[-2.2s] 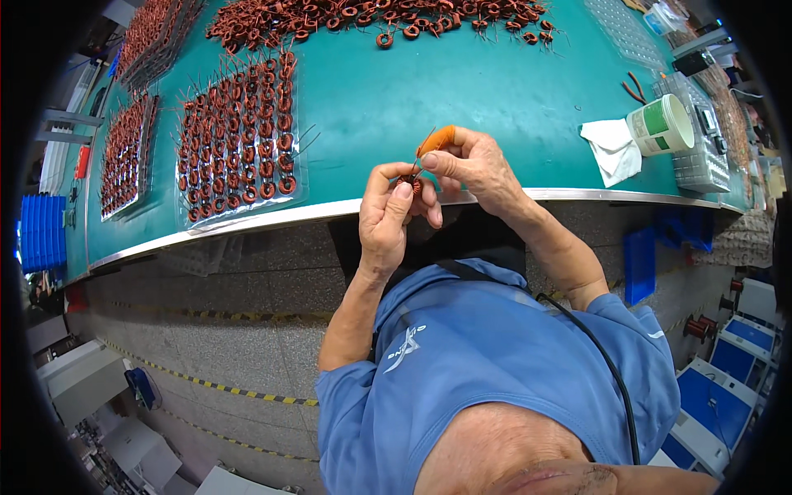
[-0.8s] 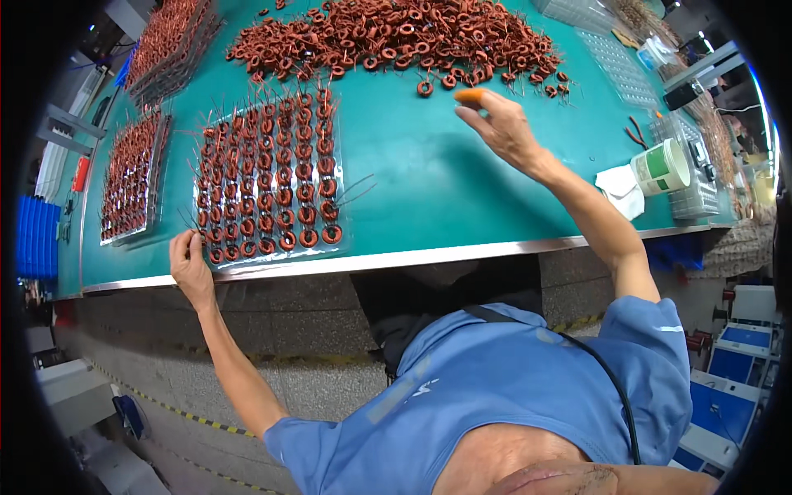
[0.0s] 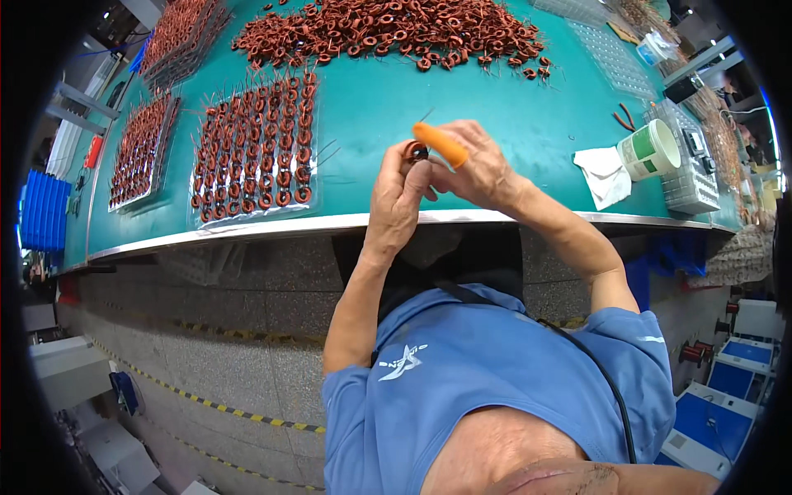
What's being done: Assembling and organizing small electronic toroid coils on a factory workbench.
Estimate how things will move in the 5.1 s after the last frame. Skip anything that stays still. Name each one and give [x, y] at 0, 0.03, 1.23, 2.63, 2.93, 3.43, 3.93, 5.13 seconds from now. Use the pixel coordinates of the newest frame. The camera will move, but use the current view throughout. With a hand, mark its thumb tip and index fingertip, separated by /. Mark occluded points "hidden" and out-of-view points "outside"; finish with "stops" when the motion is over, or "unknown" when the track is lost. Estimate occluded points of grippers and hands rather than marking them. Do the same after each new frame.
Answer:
copper-wound toroid coil: [416, 152] [416, 156] hidden [403, 182] [411, 188] [409, 200] [408, 193] [413, 197]
left hand: [415, 169]/[411, 151] [422, 164]/[423, 147] [440, 167]/[453, 162] [415, 181]/[411, 155] [422, 189]/[416, 166] [402, 194]/[422, 183] [410, 187]/[419, 178] [410, 191]/[421, 180]
right hand: [428, 163]/[425, 125] [431, 171]/[425, 135] [468, 176]/[467, 167] [442, 156]/[426, 165] [456, 143]/[443, 167] [444, 151]/[440, 159] [453, 152]/[451, 142] [429, 171]/[424, 174]

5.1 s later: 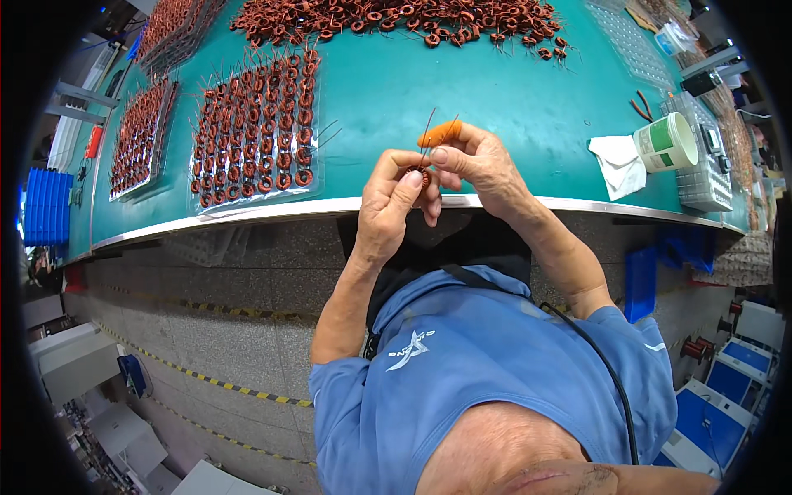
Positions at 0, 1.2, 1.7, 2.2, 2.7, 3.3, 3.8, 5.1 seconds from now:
copper-wound toroid coil: [196, 187] [196, 187] [196, 187] [190, 182] [124, 176] [108, 184] hidden hidden
copper-wound toroid coil: [417, 178] [199, 199] [202, 196] [205, 219] [147, 220] [119, 200] hidden hidden
clear plastic tray filled with coils: [255, 131] [255, 131] [255, 131] [256, 137] [188, 124] [145, 143] [135, 133] [135, 133]
left hand: [413, 173]/[426, 162] [191, 198]/[189, 197] [180, 197]/[179, 191] [195, 169]/[203, 164] [138, 158]/[148, 154] [114, 165]/[117, 162] [89, 172]/[92, 169] [300, 162]/[307, 153]
right hand: [433, 153]/[429, 154] [485, 134]/[474, 142] [443, 125]/[433, 124] [330, 96]/[328, 106] [257, 74]/[260, 77] [158, 105]/[167, 104] [181, 94]/[191, 96] [594, 44]/[590, 40]

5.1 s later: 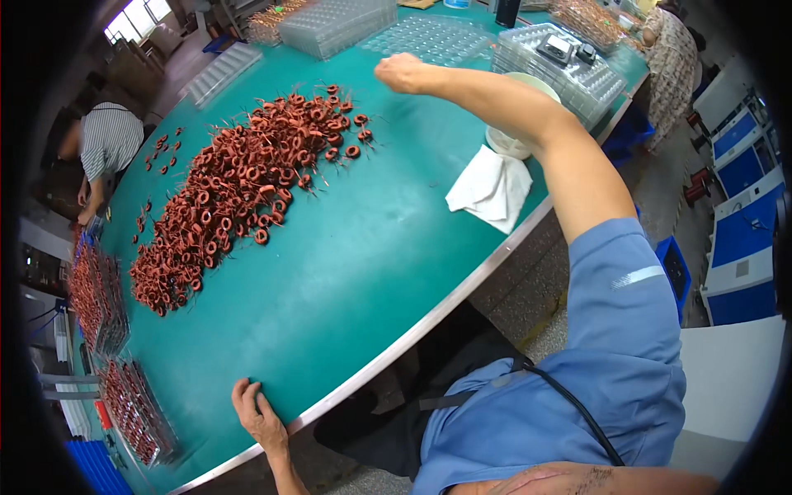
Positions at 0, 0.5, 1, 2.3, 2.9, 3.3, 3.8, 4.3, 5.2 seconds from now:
empty clear plastic tray: [431, 40] [433, 33] hidden [275, 361] [283, 372] [277, 353] [314, 353] [307, 328] [307, 328]
copper-wound toroid coil: hidden hidden [258, 253] [258, 253] [323, 214] [316, 218] [331, 226] [316, 337] [304, 424]
left hand: [258, 392]/[257, 383] [262, 405]/[264, 398] [232, 421]/[225, 413] [332, 415]/[300, 392] [301, 446]/[297, 411] [329, 427]/[303, 394] [355, 375]/[323, 346] [327, 314]/[311, 292] [309, 342]/[319, 323]
right hand: [398, 79]/[393, 78] [426, 39]/[425, 36] [325, 72]/[328, 51] [297, 191]/[293, 184] [343, 168]/[342, 164] [336, 175]/[335, 175] [346, 181]/[344, 181] [332, 281]/[326, 273] [313, 325]/[306, 316]

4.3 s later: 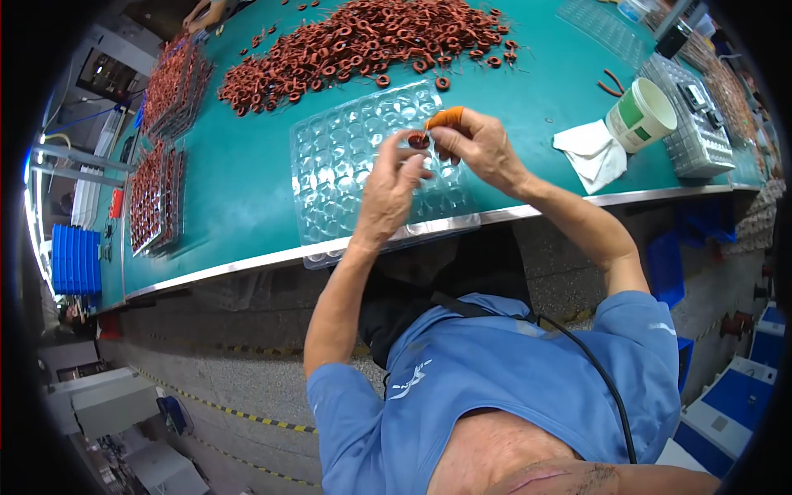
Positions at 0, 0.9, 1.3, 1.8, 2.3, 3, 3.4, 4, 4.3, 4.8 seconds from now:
copper-wound toroid coil: [418, 141] [370, 188] [351, 186] [360, 176] [366, 193] [364, 198] [374, 206] [354, 199] [367, 191] [380, 200]
left hand: [417, 155]/[410, 135] [394, 160]/[410, 152] [363, 154]/[387, 159] [386, 170]/[388, 148] [379, 179]/[398, 176] [390, 186]/[400, 172] [406, 192]/[412, 182] [389, 183]/[403, 175] [404, 186]/[391, 164] [409, 200]/[407, 181]
right hand: [439, 130]/[434, 125] [407, 148]/[405, 138] [397, 147]/[399, 143] [410, 153]/[401, 160] [402, 148]/[402, 150] [409, 170]/[412, 173] [418, 170]/[415, 161] [411, 165]/[418, 162] [416, 163]/[418, 176] [419, 169]/[422, 168]

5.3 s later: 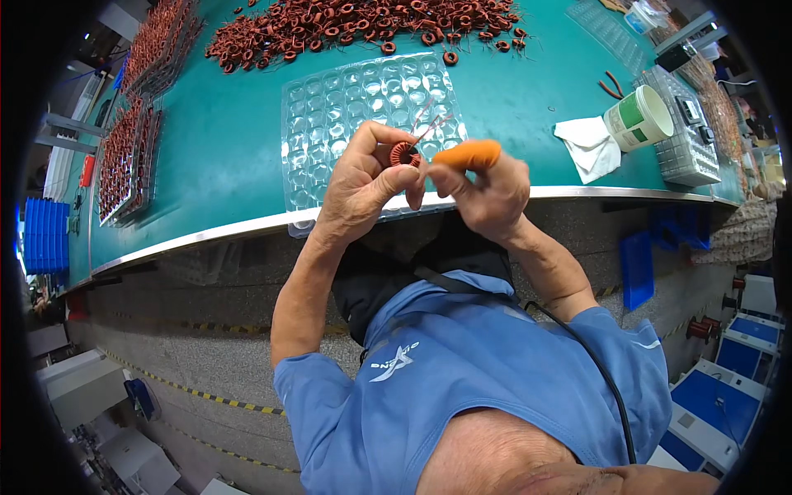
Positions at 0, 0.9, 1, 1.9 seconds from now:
copper-wound toroid coil: [405, 155] [382, 171] [380, 171] [364, 175]
left hand: [410, 167]/[409, 143] [393, 175]/[384, 152] [390, 173]/[379, 145] [370, 172]/[373, 147]
right hand: [431, 168]/[442, 156] [401, 143]/[398, 133] [399, 143]/[396, 132] [396, 137]/[399, 116]

